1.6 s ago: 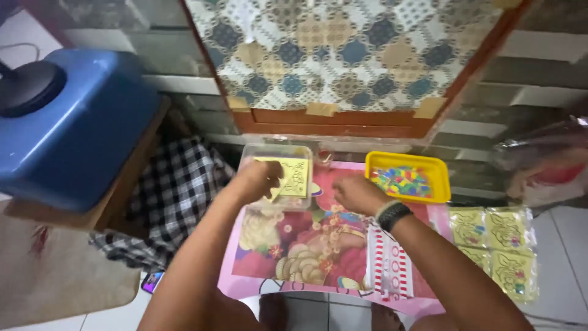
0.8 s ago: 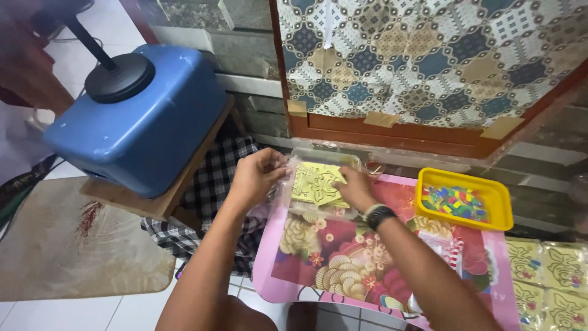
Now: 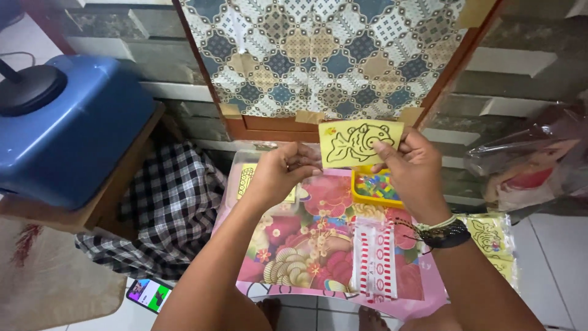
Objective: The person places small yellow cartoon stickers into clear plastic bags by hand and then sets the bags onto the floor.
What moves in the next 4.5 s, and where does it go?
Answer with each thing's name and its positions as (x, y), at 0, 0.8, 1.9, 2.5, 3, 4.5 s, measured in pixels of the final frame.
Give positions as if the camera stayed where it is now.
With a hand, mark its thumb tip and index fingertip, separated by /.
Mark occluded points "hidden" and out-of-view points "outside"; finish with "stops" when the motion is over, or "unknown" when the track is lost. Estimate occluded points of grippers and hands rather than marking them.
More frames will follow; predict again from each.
yellow fish cartoon sticker: (360, 143) (338, 185) (367, 149) (353, 171) (335, 178) (307, 194)
clear plastic bag: (303, 181) (321, 187) (314, 185) (314, 186) (323, 189) (314, 183)
left hand: (317, 171)/(316, 155) (326, 188)/(333, 163) (323, 190)/(323, 180) (319, 185)/(321, 172) (326, 195)/(334, 173) (311, 188)/(322, 165)
right hand: (377, 141)/(383, 137) (347, 181)/(364, 186) (387, 146)/(389, 140) (374, 165)/(372, 164) (357, 171)/(356, 161) (335, 180)/(333, 176)

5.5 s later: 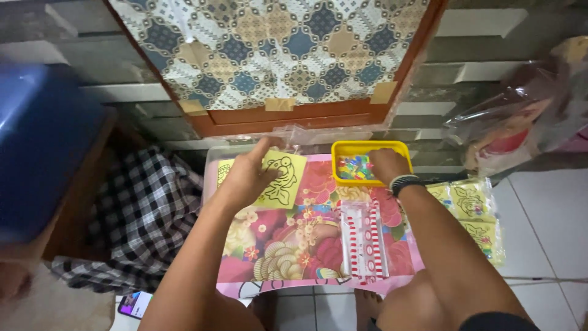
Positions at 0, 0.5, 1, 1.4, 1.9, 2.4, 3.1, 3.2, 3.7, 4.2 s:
yellow fish cartoon sticker: (279, 180) (286, 185) (296, 187) (298, 188) (298, 170) (292, 150) (292, 141) (293, 141) (286, 137) (217, 128)
clear plastic bag: (282, 168) (290, 175) (303, 177) (304, 177) (307, 158) (305, 144) (307, 135) (308, 136) (301, 131) (232, 121)
small multicolored packet strip: hidden (349, 129) (328, 155) (315, 163) (308, 161) (301, 154) (295, 156) (295, 156) (289, 153) (225, 146)
left hand: (278, 176)/(284, 146) (289, 180)/(298, 155) (295, 186)/(311, 163) (296, 185)/(313, 157) (296, 173)/(294, 137) (284, 153)/(280, 139) (285, 143)/(287, 139) (286, 142)/(289, 138) (277, 139)/(278, 135) (210, 136)/(211, 129)
right hand: (376, 167)/(373, 162) (357, 135)/(353, 122) (329, 159)/(326, 155) (317, 170)/(314, 167) (326, 146)/(327, 142) (315, 156)/(316, 156) (318, 153)/(309, 147) (321, 150)/(309, 147) (325, 136)/(327, 140) (312, 132)/(310, 128)

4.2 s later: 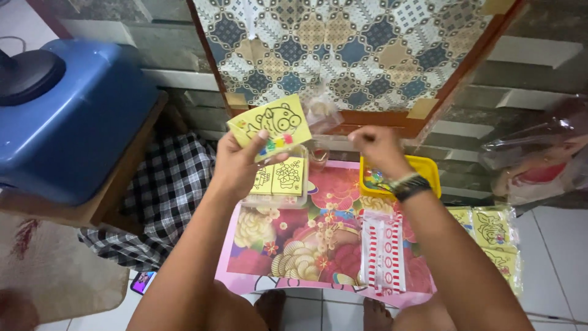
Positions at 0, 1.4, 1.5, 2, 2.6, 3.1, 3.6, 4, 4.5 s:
yellow fish cartoon sticker: (270, 127) (239, 125) (243, 124) (280, 134) (331, 157) (352, 174) (337, 155) (338, 157) (330, 145)
clear plastic bag: (286, 122) (256, 118) (259, 117) (299, 129) (351, 156) (369, 175) (355, 154) (355, 157) (353, 138)
small multicolored packet strip: (275, 144) (245, 142) (248, 141) (284, 152) (332, 174) (346, 189) (340, 172) (341, 173) (331, 169)
wooden toothpick: hidden hidden hidden (411, 102) (398, 175) (377, 184) hidden hidden hidden
left hand: (264, 133)/(263, 127) (232, 130)/(234, 126) (236, 129)/(237, 125) (272, 142)/(280, 137) (323, 160)/(326, 156) (341, 174)/(345, 169) (337, 160)/(334, 154) (342, 162)/(337, 154) (331, 149)/(323, 141)
right hand: (354, 142)/(352, 138) (318, 152)/(320, 155) (319, 151)/(321, 154) (425, 119)/(420, 109) (412, 181)/(404, 173) (377, 173)/(381, 174) (385, 165)/(369, 157) (356, 176)/(352, 162) (387, 152)/(392, 137)

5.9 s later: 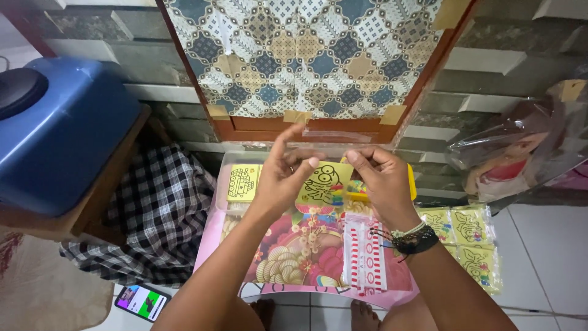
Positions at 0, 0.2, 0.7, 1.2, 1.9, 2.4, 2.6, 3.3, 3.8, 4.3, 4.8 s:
yellow fish cartoon sticker: (323, 184) (325, 185) (322, 183) (323, 176) (328, 182) (404, 184) (480, 217) (456, 299) (446, 309) (463, 307) hidden
clear plastic bag: (327, 169) (328, 170) (325, 165) (324, 174) (328, 182) (405, 183) (481, 216) (456, 299) (446, 309) (463, 307) hidden
small multicolored packet strip: (337, 194) (339, 196) (337, 194) (341, 194) (347, 193) (429, 197) (500, 232) (466, 311) (454, 323) (472, 317) hidden
left hand: (316, 160)/(303, 122) (322, 170)/(331, 149) (314, 170)/(318, 149) (312, 175)/(315, 167) (310, 169)/(306, 159) (335, 171)/(336, 160) (344, 174)/(344, 167) (262, 182)/(270, 178) (229, 180)/(230, 173) (298, 187)/(302, 180) (297, 207)/(300, 200)
right hand: (352, 153)/(349, 156) (355, 151)/(353, 155) (341, 171)/(343, 155) (340, 181)/(342, 172) (346, 174)/(347, 170) (417, 183)/(421, 176) (484, 215)/(492, 213) (467, 303)/(463, 297) (452, 312)/(458, 312) (492, 268)/(492, 263) (362, 213)/(353, 213)

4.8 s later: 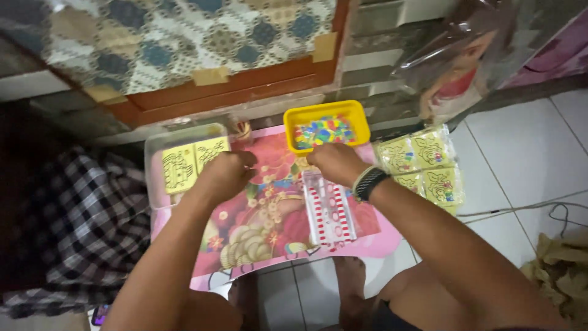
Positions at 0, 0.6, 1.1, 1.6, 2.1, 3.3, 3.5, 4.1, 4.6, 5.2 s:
clear plastic bag: (326, 208) (323, 203) (314, 186) (290, 158) (223, 171) (192, 195) (177, 190) (154, 170) (143, 160) (107, 169)
yellow flower cartoon sticker: (213, 158) (213, 158) (213, 158) (213, 158) (213, 158) (213, 158) (213, 158) (213, 158) (213, 158) (201, 158)
left hand: (251, 176)/(252, 167) (238, 190)/(242, 179) (303, 182)/(299, 135) (277, 171)/(283, 160) (224, 193)/(221, 173) (178, 190)/(178, 152) (174, 172)/(164, 141) (154, 181)/(113, 116) (137, 182)/(135, 159) (119, 190)/(106, 166)
right hand: (321, 162)/(313, 165) (319, 176)/(315, 176) (313, 155)/(311, 156) (305, 129)/(301, 123) (237, 139)/(230, 135) (193, 170)/(184, 174) (216, 172)/(179, 174) (184, 160)/(181, 158) (169, 152)/(167, 148) (201, 165)/(204, 168)

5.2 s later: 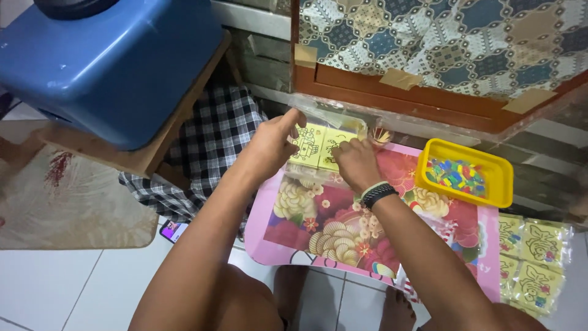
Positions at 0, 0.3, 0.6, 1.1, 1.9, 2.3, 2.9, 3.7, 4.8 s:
clear plastic bag: (310, 130) (321, 125) (333, 130) (392, 164) (414, 180) (423, 194) (438, 189) (459, 154) (415, 131)
yellow flower cartoon sticker: (339, 148) (364, 134) (411, 128) (476, 141) (452, 181) (445, 192) (431, 200) (441, 158) (396, 132)
left hand: (295, 148)/(302, 124) (299, 147)/(308, 121) (318, 152)/(326, 126) (386, 177)/(397, 159) (407, 195)/(420, 161) (423, 198)/(434, 164) (448, 183)/(443, 151) (430, 166)/(422, 144) (386, 138)/(384, 121)
right hand: (338, 155)/(337, 159) (357, 147)/(354, 148) (442, 143)/(434, 129) (510, 153)/(526, 141) (484, 175)/(485, 164) (468, 184)/(469, 173) (456, 196)/(453, 175) (490, 168)/(492, 169) (445, 181)/(456, 175)

